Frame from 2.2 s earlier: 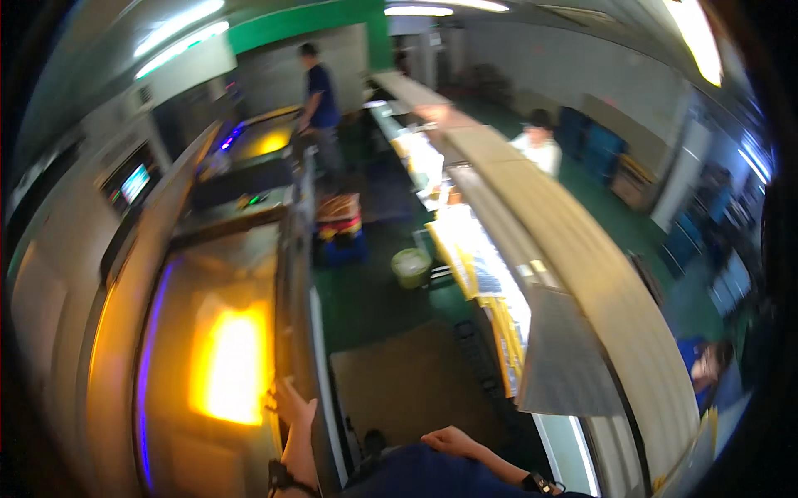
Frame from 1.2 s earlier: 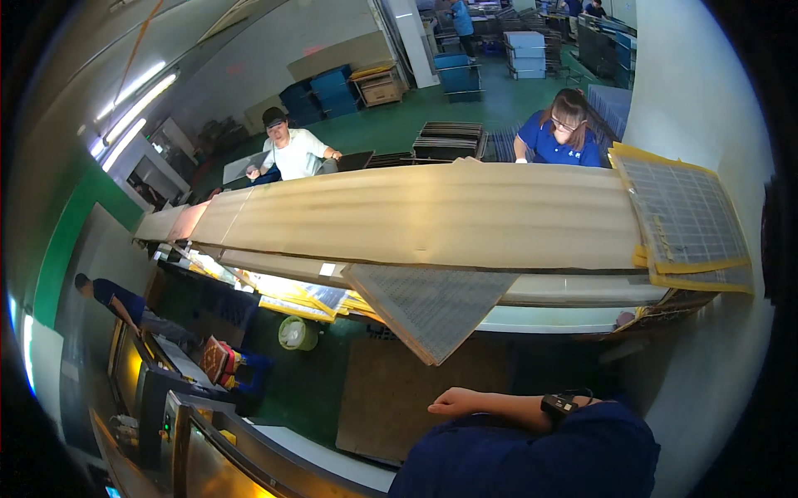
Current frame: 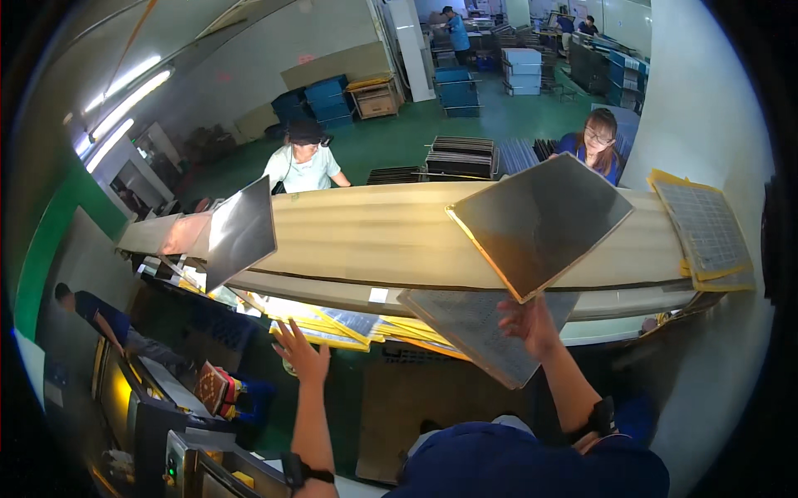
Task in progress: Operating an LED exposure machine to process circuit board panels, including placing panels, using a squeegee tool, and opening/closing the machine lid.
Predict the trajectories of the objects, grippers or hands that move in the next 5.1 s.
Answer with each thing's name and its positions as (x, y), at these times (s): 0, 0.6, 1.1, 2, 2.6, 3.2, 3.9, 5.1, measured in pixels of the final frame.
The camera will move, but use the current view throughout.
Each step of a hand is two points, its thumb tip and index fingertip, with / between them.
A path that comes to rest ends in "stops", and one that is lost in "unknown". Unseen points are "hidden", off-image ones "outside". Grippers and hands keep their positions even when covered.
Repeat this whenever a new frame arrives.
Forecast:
dark circuit board panel: (541, 224) (454, 276) (384, 286) outside outside outside stops
dark circuit board panel: (241, 233) (237, 246) (371, 288) outside outside outside hidden hidden
left hand: (324, 344)/(290, 321) (254, 282)/(252, 273) (386, 374)/(379, 341) outside outside outside outside unknown
right hand: (524, 307)/(506, 308) (488, 370)/(481, 356) (454, 333)/(447, 325) (353, 497)/(345, 497) outside unknown

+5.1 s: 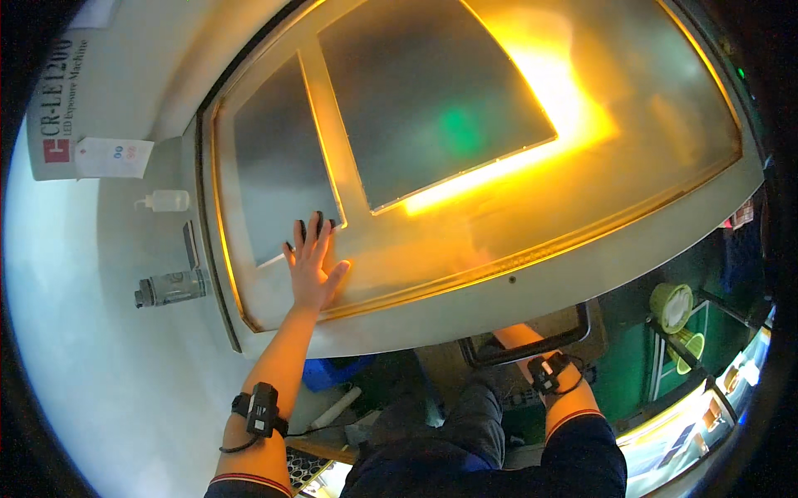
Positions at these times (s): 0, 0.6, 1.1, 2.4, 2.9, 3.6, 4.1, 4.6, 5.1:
yellow squeegee with blue edge: hidden (487, 361) (347, 316) (280, 75) (359, 239) (465, 124) outside (429, 160) (360, 15)
right hand: (449, 272)/(444, 256) (567, 392)/(561, 373) (423, 320)/(388, 292) (331, 51)/(303, 44) (453, 218)/(412, 188) (567, 106)/(521, 82) outside (522, 138)/(481, 120) outside

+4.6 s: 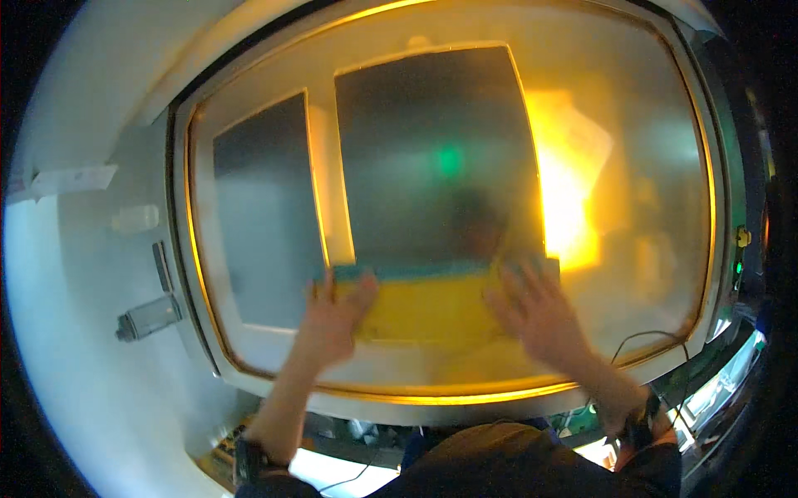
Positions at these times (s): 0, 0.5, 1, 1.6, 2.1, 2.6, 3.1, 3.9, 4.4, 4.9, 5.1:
yellow squeegee with blue edge: (430, 303) (371, 40) (498, 411) (539, 447) (482, 436) (236, 209) (443, 214) (476, 406) (516, 310) (494, 415) (494, 415)
lower exposure frame lid with black handle: hidden hidden hidden hidden hidden hidden hidden hidden (435, 111) (441, 127) (454, 156)
left hand: (354, 323)/(373, 280) (321, 86)/(343, 47) (384, 383)/(414, 347) (456, 385)/(472, 351) (399, 383)/(406, 351) (262, 243)/(246, 220) (390, 207)/(384, 159) (424, 367)/(426, 337) (395, 413)/(379, 390) (345, 372)/(338, 346) (323, 366)/(321, 342)
right hand: (516, 314)/(491, 288) (490, 46)/(446, 21) (533, 398)/(522, 377) (712, 261)/(728, 257) (676, 305)/(694, 296) (529, 424)/(538, 412) (545, 411)/(560, 395) (539, 333)/(530, 314) (544, 299)/(544, 278) (436, 316)/(452, 295) (443, 344)/(463, 338)

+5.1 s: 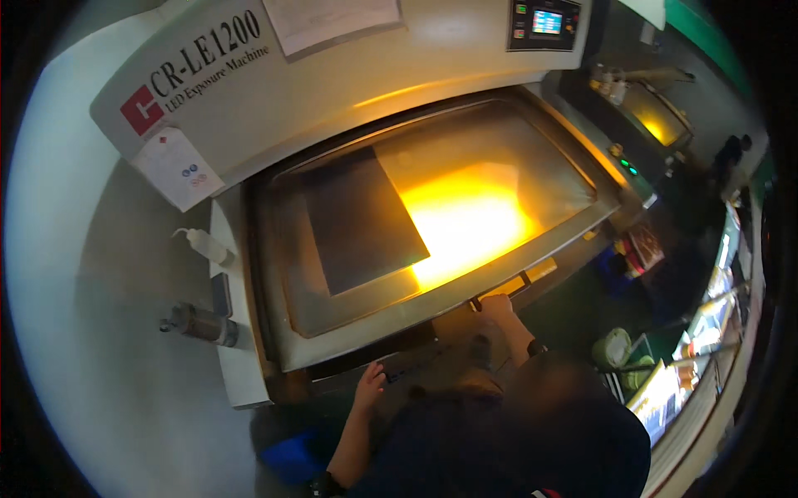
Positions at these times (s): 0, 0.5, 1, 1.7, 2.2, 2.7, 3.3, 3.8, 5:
lower exposure frame lid with black handle: (430, 214) (423, 229) (436, 172) (400, 147) (739, 346) stops
dark patterned circuit board panel: (362, 222) (362, 222) (392, 311) (392, 289) (390, 305) (555, 415) outside outside outside
left hand: (384, 375)/(375, 363) (301, 376)/(292, 328) (222, 365)/(229, 289) (224, 328)/(224, 239) (333, 325)/(335, 327) (476, 375)/(470, 374) (534, 494)/(529, 493) (552, 431)/(547, 431) (566, 387)/(580, 372)
right hand: (473, 316)/(485, 309) (488, 295)/(500, 273) (436, 287)/(438, 267) (442, 280)/(459, 271) (453, 328)/(459, 333) (497, 476)/(494, 477) outside outside outside

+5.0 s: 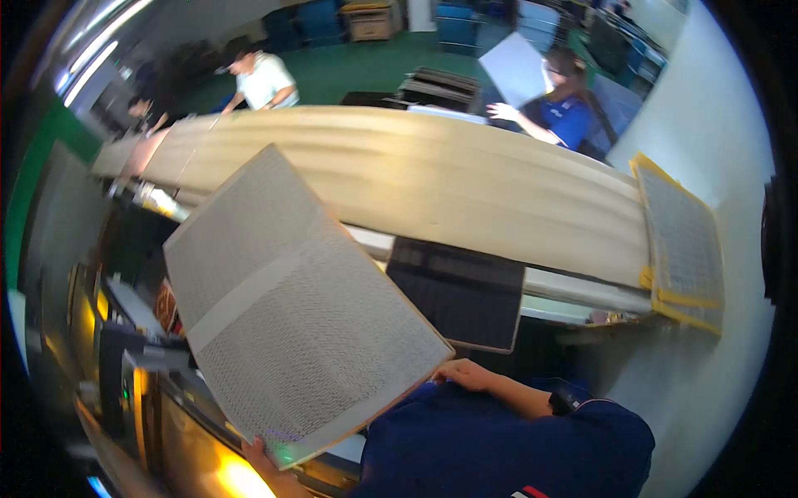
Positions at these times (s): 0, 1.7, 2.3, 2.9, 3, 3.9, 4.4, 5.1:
lower exposure frame lid with black handle: (106, 454) outside outside outside stops
large light gray circuit board panel: (297, 311) hidden outside stops

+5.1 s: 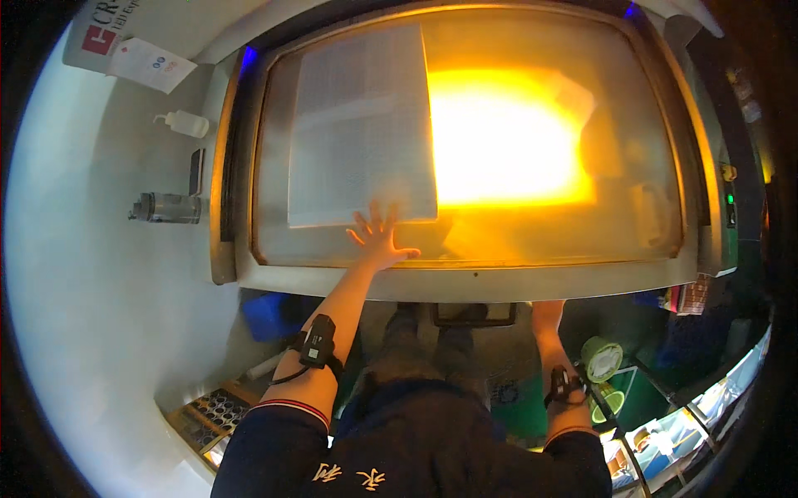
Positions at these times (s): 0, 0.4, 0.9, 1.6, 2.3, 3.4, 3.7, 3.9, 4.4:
yellow squeegee with blue edge: hidden (523, 333) (389, 271) (348, 69) (355, 124) (407, 165) (404, 61) (402, 40) (420, 164)
left hand: (419, 256)/(394, 203) (434, 264)/(411, 218) (340, 286)/(348, 255) (307, 87)/(320, 66) (313, 142)/(321, 118) (352, 183)/(372, 158) (354, 79)/(372, 57) (354, 53)/(367, 33) (369, 194)/(375, 157)
right hand: (541, 294)/(543, 280) (563, 372)/(561, 354) (450, 282)/(432, 261) (401, 64)/(380, 49) (405, 125)/(392, 112) (477, 167)/(457, 149) (462, 59)/(440, 44) (452, 31)/(433, 19) (479, 167)/(463, 147)

